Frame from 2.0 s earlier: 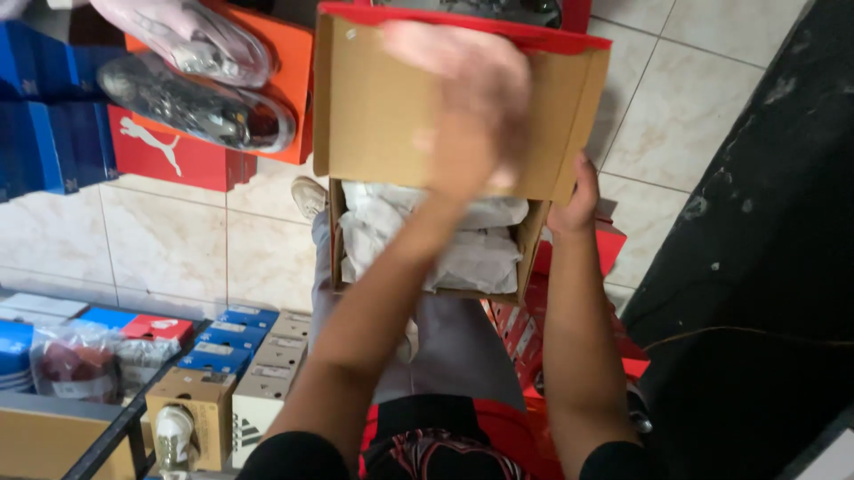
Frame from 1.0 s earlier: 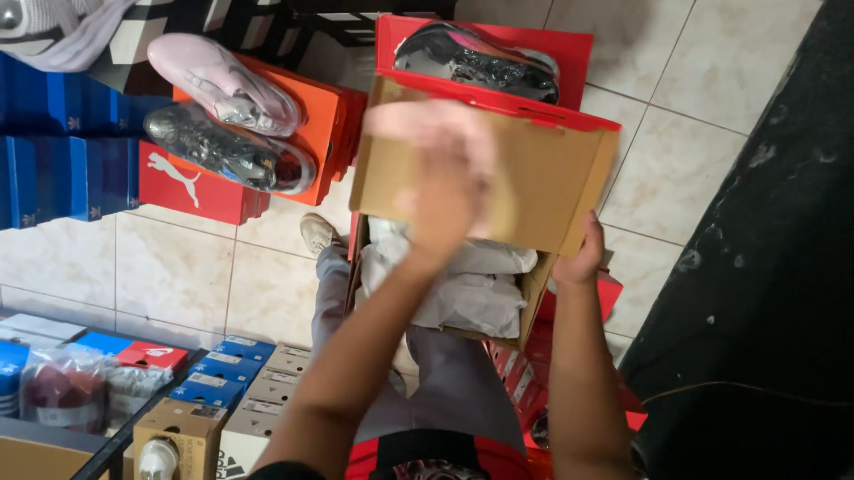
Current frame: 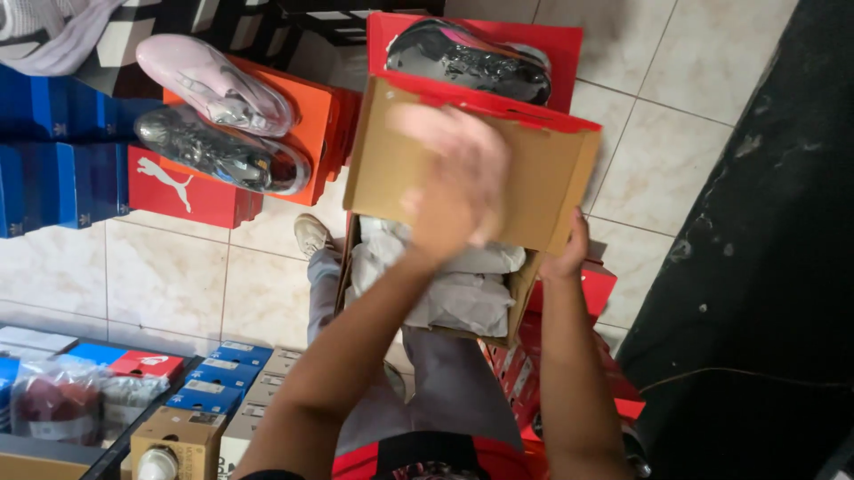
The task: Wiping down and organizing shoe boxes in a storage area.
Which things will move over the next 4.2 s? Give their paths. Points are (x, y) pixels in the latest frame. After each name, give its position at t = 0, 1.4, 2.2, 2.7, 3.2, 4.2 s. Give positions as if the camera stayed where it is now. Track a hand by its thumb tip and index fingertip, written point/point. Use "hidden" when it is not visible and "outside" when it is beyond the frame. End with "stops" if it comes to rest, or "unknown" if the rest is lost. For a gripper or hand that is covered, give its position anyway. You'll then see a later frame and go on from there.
pink cloth: (456, 144) (306, 354) (542, 392) (592, 358) (555, 342) (502, 415)
red Puma shoe box with white logo: (454, 227) (472, 305) (554, 340) (571, 332) (543, 324) (574, 281)
left hand: (486, 190)/(480, 157) (340, 304)/(326, 341) (564, 364)/(557, 345) (608, 325)/(577, 319) (562, 319)/(558, 304) (490, 423)/(493, 366)
right hand: (583, 212)/(568, 195) (604, 312)/(567, 288) (681, 375)/(689, 360) (660, 352)/(663, 348) (633, 336)/(641, 330) (570, 426)/(553, 392)

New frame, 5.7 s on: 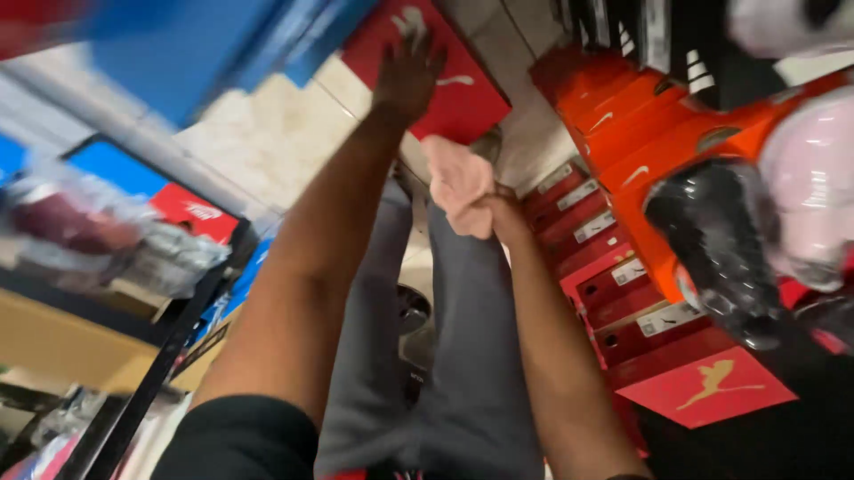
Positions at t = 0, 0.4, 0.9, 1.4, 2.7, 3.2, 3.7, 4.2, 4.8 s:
pink cloth: (460, 184) (466, 176) (478, 213) outside outside outside outside outside outside
red Puma shoe box with white logo: (434, 73) (438, 129) (450, 157) (552, 409) outside outside outside outside outside
left hand: (427, 72)/(437, 44) (432, 107)/(437, 80) (429, 144)/(399, 118) outside outside outside outside outside outside
right hand: (483, 202)/(474, 192) (482, 199)/(477, 188) (503, 240)/(502, 223) outside outside outside outside outside outside

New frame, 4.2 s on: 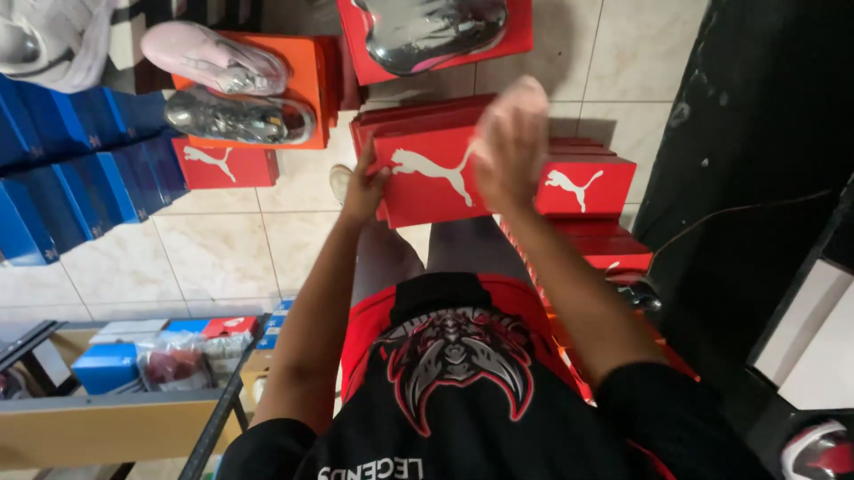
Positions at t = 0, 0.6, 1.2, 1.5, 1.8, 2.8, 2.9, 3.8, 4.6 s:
pink cloth: (518, 117) (492, 136) (529, 143) (532, 140) (531, 189) (433, 140) (384, 151) (429, 129) (370, 183)
red Puma shoe box with white logo: (438, 173) (453, 181) (454, 173) (458, 173) (451, 169) (448, 188) (450, 184) (451, 174) (453, 177)
left hand: (390, 170)/(371, 135) (396, 175)/(379, 139) (395, 172)/(381, 135) (397, 169)/(381, 134) (391, 168)/(367, 136) (389, 174)/(364, 157) (388, 181)/(364, 161) (396, 192)/(370, 165) (382, 186)/(363, 152)
right hand: (471, 160)/(480, 131) (454, 165)/(456, 158) (520, 149)/(523, 142) (528, 130)/(523, 130) (529, 160)/(530, 165) (418, 141)/(419, 137) (368, 153)/(364, 149) (392, 183)/(394, 143) (442, 173)/(465, 129)

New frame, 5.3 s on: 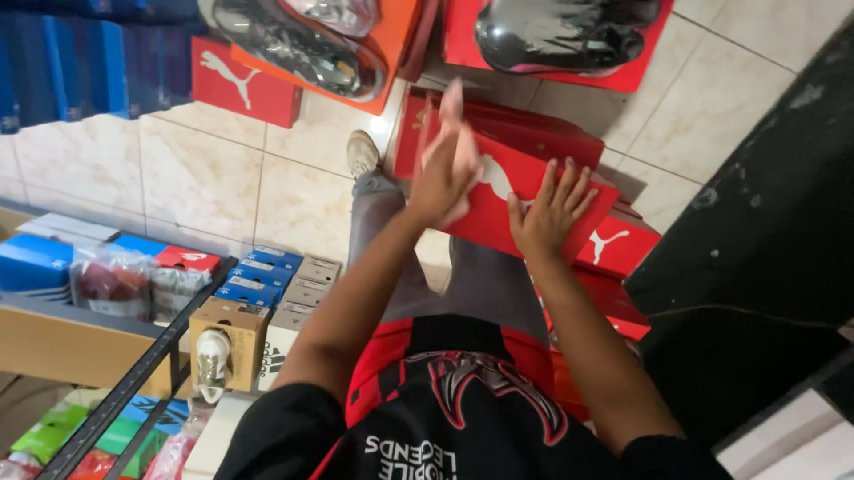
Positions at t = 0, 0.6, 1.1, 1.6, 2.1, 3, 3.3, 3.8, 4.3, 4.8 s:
pink cloth: (455, 149) (440, 135) (565, 209) (571, 263) (530, 258) (545, 260) (556, 261) (590, 262) (517, 282) (622, 148)
red Puma shoe box with white logo: (520, 191) (517, 186) (543, 198) (572, 229) (569, 233) (577, 233) (576, 229) (577, 225) (598, 232) (639, 196)
left hand: (468, 157)/(455, 118) (459, 167)/(443, 133) (542, 229)/(563, 201) (569, 197)/(535, 170) (568, 207)/(547, 177) (575, 203)/(549, 177) (574, 199)/(545, 175) (574, 194)/(544, 170) (580, 206)/(576, 175) (574, 121)/(570, 74)
right hand: (507, 189)/(552, 158) (503, 184)/(550, 153) (592, 230)/(615, 183) (526, 249)/(566, 255) (549, 258)/(546, 249) (569, 267)/(567, 256) (573, 265)/(580, 256) (619, 262)/(604, 259) (550, 283)/(545, 274) (578, 150)/(630, 139)

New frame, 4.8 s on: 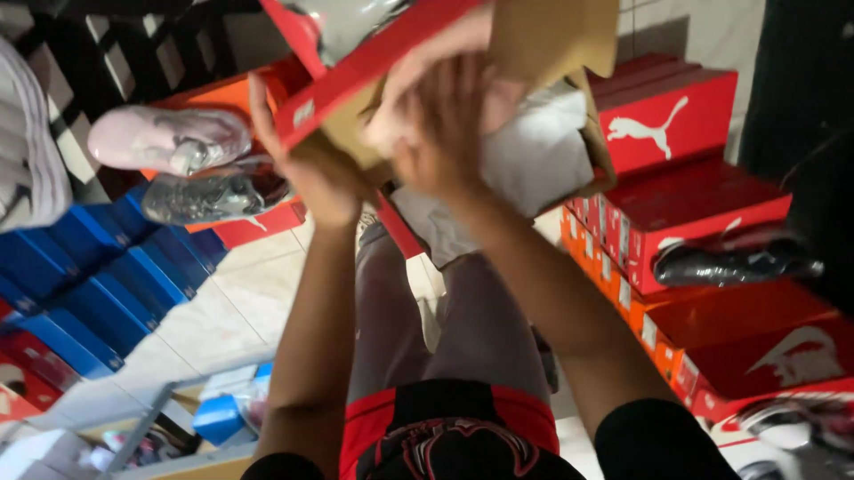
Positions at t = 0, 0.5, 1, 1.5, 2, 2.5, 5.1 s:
pink cloth: (440, 80) (487, 5) outside outside (457, 7) (411, 49) outside
red Puma shoe box with white logo: (480, 133) (464, 117) (464, 117) (467, 121) (471, 119) (485, 121) (724, 156)
left hand: (288, 150)/(272, 88) (273, 76)/(279, 30) (277, 68)/(281, 25) (276, 58)/(283, 15) (270, 53)/(285, 14) (280, 46)/(295, 10) (674, 195)/(634, 166)
right hand: (400, 123)/(431, 68) (405, 77)/(403, 15) (474, 19)/outside (433, 52)/outside (391, 75)/(390, 8) (370, 85)/(357, 30) outside/(840, 127)

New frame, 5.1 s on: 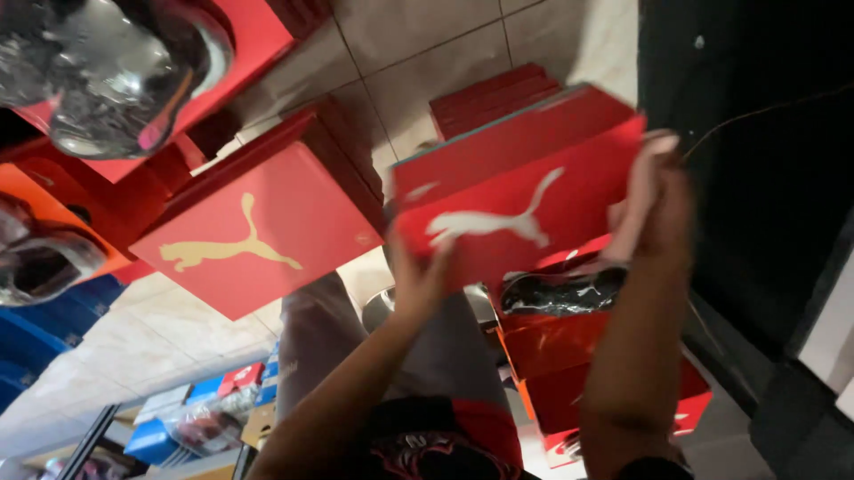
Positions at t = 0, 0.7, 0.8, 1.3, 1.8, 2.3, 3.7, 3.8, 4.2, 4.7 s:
pink cloth: (640, 197) (644, 201) (642, 203) (635, 198) (575, 211) (204, 305) (249, 232) (245, 231) (220, 256) (107, 350)
red Puma shoe box with white logo: (518, 197) (580, 183) (576, 183) (571, 183) (539, 132) stops
red Puma shoe box with white logo: (178, 258) (178, 258) (178, 258) (178, 258) (178, 258) (178, 258) (287, 209) (283, 209) (243, 241) (196, 241)
left hand: (447, 248)/(416, 217) (547, 209)/(516, 187) (553, 208)/(514, 181) (547, 212)/(509, 180) (499, 302)/(506, 291) (152, 373)/(163, 363) (209, 259)/(204, 264) (201, 260)/(197, 265) (82, 344)/(91, 340) outside
right hand: (654, 153)/(633, 162) (671, 156)/(657, 174) (665, 162)/(650, 174) (668, 164)/(661, 165) (546, 202)/(579, 164) (185, 291)/(190, 261) (233, 218)/(235, 219) (228, 221)/(238, 221) (199, 245)/(208, 242) (62, 343)/(80, 316)

